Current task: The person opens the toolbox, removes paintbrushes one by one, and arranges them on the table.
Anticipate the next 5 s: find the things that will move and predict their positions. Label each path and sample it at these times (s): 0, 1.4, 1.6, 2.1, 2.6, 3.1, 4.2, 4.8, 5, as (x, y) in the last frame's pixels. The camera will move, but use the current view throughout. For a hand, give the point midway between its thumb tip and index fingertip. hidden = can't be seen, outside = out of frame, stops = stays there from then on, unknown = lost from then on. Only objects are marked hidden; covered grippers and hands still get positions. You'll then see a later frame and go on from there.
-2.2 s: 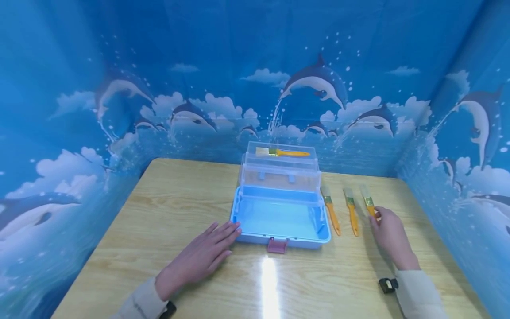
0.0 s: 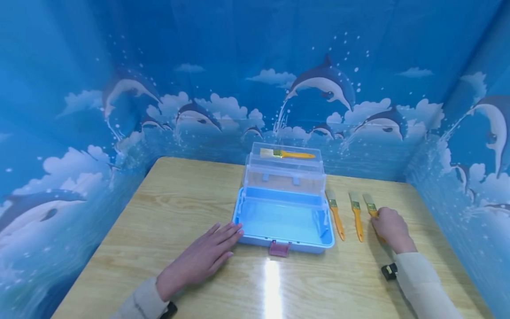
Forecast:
right hand: (376, 222) (368, 211) (359, 209) (340, 205) (328, 192) (314, 178) (299, 155) (291, 155) (290, 156)

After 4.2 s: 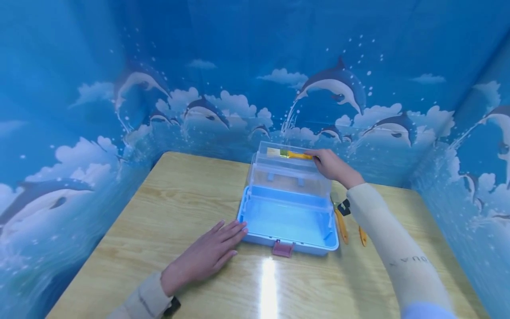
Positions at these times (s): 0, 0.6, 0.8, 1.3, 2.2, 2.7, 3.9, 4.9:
wide orange-handled paintbrush: (294, 155) (293, 155) (293, 155) (293, 154) (297, 150) (298, 150) (305, 152) (310, 158)

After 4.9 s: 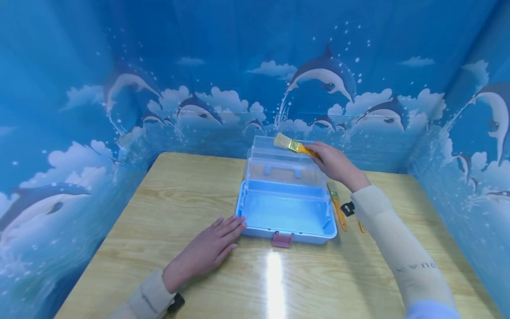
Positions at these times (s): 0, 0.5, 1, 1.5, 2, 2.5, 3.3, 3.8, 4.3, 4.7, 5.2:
wide orange-handled paintbrush: (304, 150) (311, 154) (317, 159) (322, 165) (326, 170) (332, 173) (339, 185) (344, 189) (352, 193) (361, 198) (373, 202)
right hand: (306, 153) (313, 158) (319, 164) (325, 169) (327, 174) (334, 178) (341, 190) (345, 194) (354, 198) (363, 203) (377, 207)

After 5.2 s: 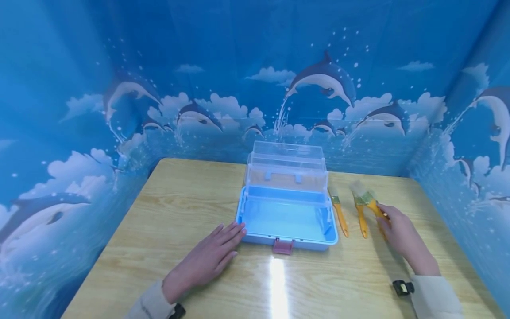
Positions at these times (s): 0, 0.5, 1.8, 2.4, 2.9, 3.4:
wide orange-handled paintbrush: (375, 206) (383, 207) (399, 211) stops
right hand: (378, 212) (386, 214) (403, 218) (400, 223) stops

